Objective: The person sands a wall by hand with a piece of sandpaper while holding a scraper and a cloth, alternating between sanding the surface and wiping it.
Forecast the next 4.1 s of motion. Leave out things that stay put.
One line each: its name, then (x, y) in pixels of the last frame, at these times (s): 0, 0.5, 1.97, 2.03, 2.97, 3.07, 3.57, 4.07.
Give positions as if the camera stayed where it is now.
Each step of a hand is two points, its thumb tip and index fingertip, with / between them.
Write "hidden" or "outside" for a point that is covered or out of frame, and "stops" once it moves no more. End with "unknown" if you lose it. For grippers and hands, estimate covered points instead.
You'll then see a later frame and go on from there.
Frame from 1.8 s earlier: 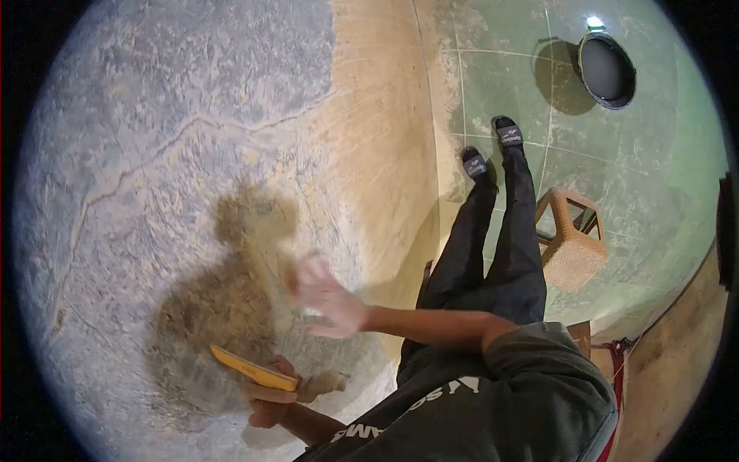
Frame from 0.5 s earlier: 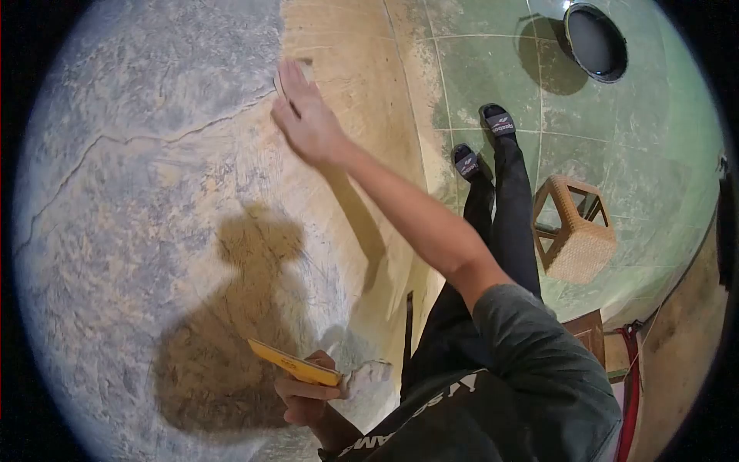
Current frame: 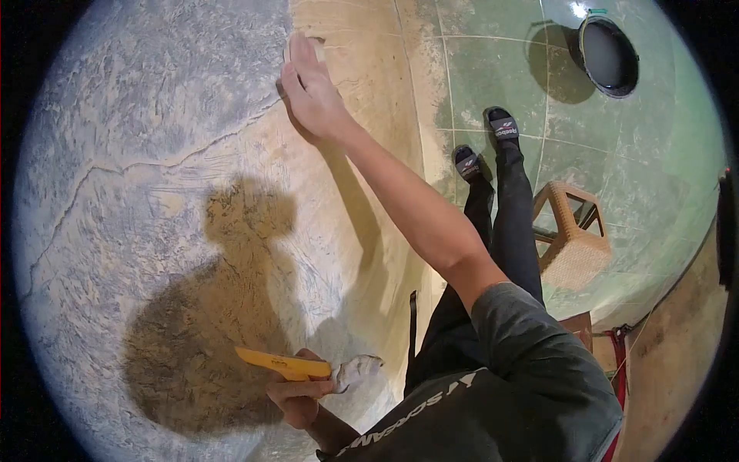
yellow scraper: (285, 364) (282, 350) (271, 336) (272, 333) (273, 350) (268, 352) (273, 379) (267, 380)
piece of sandpaper: (303, 49) (303, 28) (340, 267) (339, 258) outside outside (251, 36) (331, 226)
crumpled gray cloth: (356, 372) (350, 363) (342, 363) (340, 363) (344, 360) (344, 367) (352, 382) (348, 376)
left hand: (278, 416)/(319, 375) (248, 401)/(298, 369) (260, 411)/(317, 380) (258, 407)/(316, 377) (274, 398)/(305, 381) (272, 409)/(303, 391) (270, 426)/(308, 396) (274, 431)/(315, 395)
right hand: (277, 107)/(300, 58) (272, 78)/(300, 34) (320, 293)/(317, 245) (320, 307)/(317, 253) outside outside (244, 139)/(259, 66) (321, 280)/(323, 221)

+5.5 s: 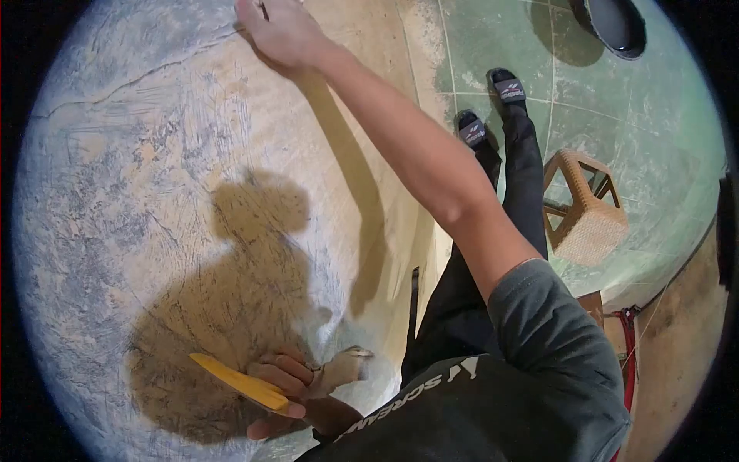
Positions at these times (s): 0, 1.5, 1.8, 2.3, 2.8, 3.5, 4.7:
yellow scraper: (241, 382) (240, 358) (237, 354) (241, 345) (246, 323) (106, 301) hidden
piece of sandpaper: hidden (357, 256) outside (287, 47) (349, 222) (292, 166) (254, 47)
crumpled gray cloth: (342, 368) (340, 360) (339, 355) (342, 362) (344, 336) (244, 314) (81, 186)
left hand: (258, 443)/(301, 410) (240, 427)/(294, 389) (237, 426)/(292, 386) (232, 414)/(287, 385) (240, 418)/(301, 366) (118, 429)/(178, 377) unknown
right hand: (240, 25)/outside (337, 289)/(338, 235) (249, 52)/outside (259, 99)/(286, 44) (334, 250)/(342, 203) (269, 204)/(281, 125) (217, 79)/(269, 16)

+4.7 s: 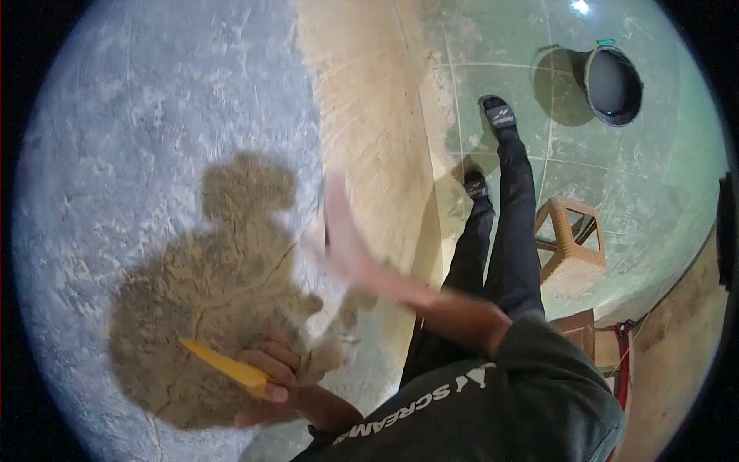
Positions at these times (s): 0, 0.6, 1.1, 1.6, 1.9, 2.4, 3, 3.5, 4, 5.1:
yellow scraper: (227, 365) (227, 363) (221, 353) (223, 361) (219, 381) (223, 375) (261, 375) (278, 347) (270, 338) (344, 387)
piece of sandpaper: (330, 208) (329, 233) (338, 183) (313, 240) (353, 174) (329, 210) (314, 89) (344, 167) (372, 221) hidden
crumpled gray cloth: (327, 356) (333, 357) (326, 365) (332, 376) (327, 384) (332, 372) (353, 364) (353, 358) (350, 346) (401, 385)
left hand: (233, 428)/(281, 391) (231, 424)/(281, 394) (219, 422)/(275, 393) (218, 429)/(276, 411) (218, 440)/(273, 422) (225, 434)/(279, 411) (269, 356)/(270, 367) (260, 342)/(253, 348) (230, 351)/(238, 356) (319, 416)/(339, 390)
right hand: (308, 230)/(335, 177) (304, 265)/(336, 211) (296, 212)/(345, 178) (281, 255)/(330, 206) (295, 222)/(342, 189) (308, 255)/(333, 192) (296, 127)/(318, 71) (326, 210)/(337, 147) (356, 232)/(364, 190) (283, 101)/(302, 70)

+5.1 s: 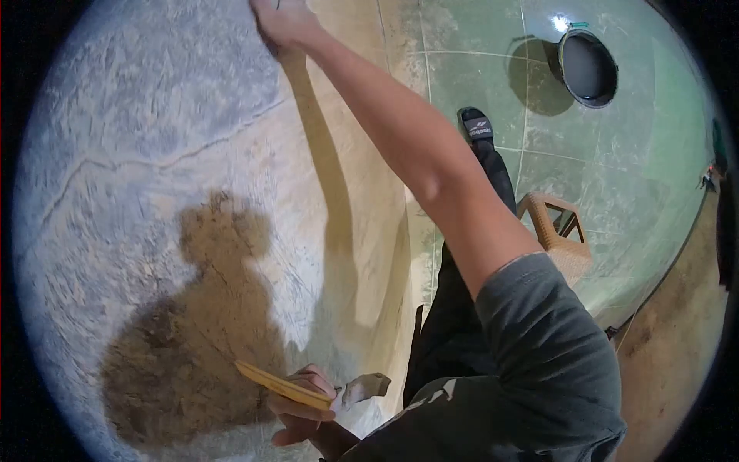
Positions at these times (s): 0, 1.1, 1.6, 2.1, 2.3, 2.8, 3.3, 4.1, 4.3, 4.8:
yellow scraper: (284, 387) (309, 422) (291, 454) (273, 460) outside (273, 453) outside outside outside (270, 448)
piece of sandpaper: hidden (297, 157) (213, 196) (249, 331) (270, 128) (220, 191) (277, 369) (306, 344) (333, 294) (341, 307)
crumpled gray cloth: (364, 388) (374, 422) (361, 456) (344, 458) outside (342, 457) outside outside (344, 461) (335, 439)
left hand: (251, 425)/(276, 390) outside/(322, 437) outside outside outside outside outside outside outside outside/(314, 460)
right hand: (253, 16)/(277, 4) (280, 188)/(305, 151) (225, 272)/(231, 204) (244, 347)/(223, 306) (233, 162)/(249, 135) (254, 259)/(266, 207) (280, 389)/(275, 345) (294, 350)/(309, 316) (314, 312)/(329, 292) (321, 316)/(347, 293)

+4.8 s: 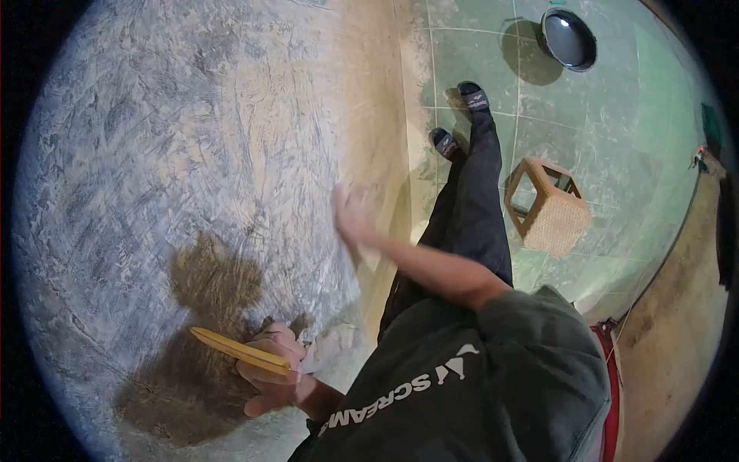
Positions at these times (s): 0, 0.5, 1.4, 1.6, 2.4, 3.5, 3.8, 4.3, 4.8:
yellow scraper: (240, 350) (246, 335) (258, 406) (345, 258) (421, 357) (518, 237) (521, 257) (502, 287) (492, 241)
piece of sandpaper: (350, 199) (366, 174) hidden outside (388, 386) (348, 384) (274, 140) (338, 284) (299, 372)
crumpled gray cloth: (331, 343) (328, 342) (388, 430) (528, 284) (521, 331) (514, 222) (517, 245) (495, 273) (488, 224)
left hand: (251, 413)/(299, 378) (239, 411)/(289, 370) (294, 445)/(344, 399) (383, 296)/(434, 214) (441, 365)/(454, 327) (526, 239)/(507, 227) (527, 258)/(510, 247) (512, 288)/(494, 275) (503, 243)/(485, 227)
right hand: (330, 197)/(355, 193) (361, 163)/(351, 184) unknown

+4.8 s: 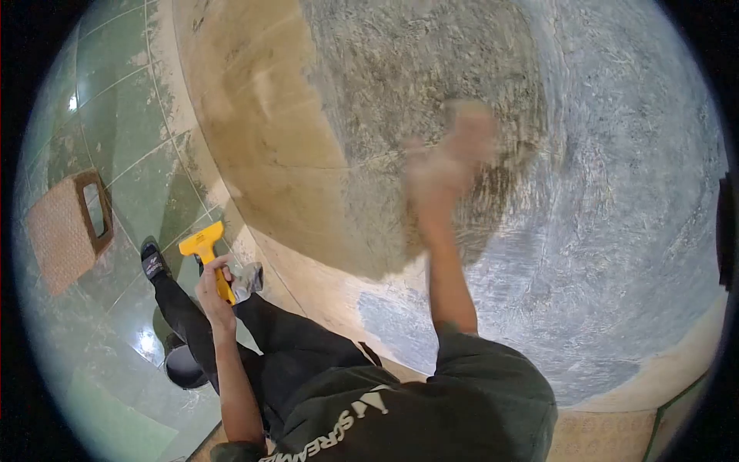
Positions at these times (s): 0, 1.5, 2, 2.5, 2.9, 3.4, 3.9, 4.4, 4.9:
yellow scraper: (207, 252) (214, 290) (213, 288) (219, 284) (219, 283) (220, 278) (215, 277) (211, 276) (203, 279)
piece of sandpaper: (468, 121) (370, 158) (396, 156) (451, 154) (480, 142) (438, 140) (433, 144) (486, 132) (485, 137)
crumpled gray cloth: (247, 278) (252, 310) (253, 303) (260, 304) (259, 300) (261, 299) (259, 301) (256, 296) (248, 297)
left hand: (204, 267)/(228, 260) (211, 305)/(233, 292) (210, 304)/(232, 289) (215, 302)/(239, 286) (215, 299)/(238, 282) (212, 296)/(237, 278) (209, 299)/(234, 279) (204, 298)/(231, 275) (198, 303)/(224, 278)
right hand: (422, 150)/(474, 125) (368, 188)/(387, 144) (387, 189)/(402, 145) (426, 199)/(437, 160) (445, 184)/(460, 143) (436, 165)/(440, 137) (432, 163)/(430, 146) (478, 157)/(472, 145) (478, 156)/(473, 139)

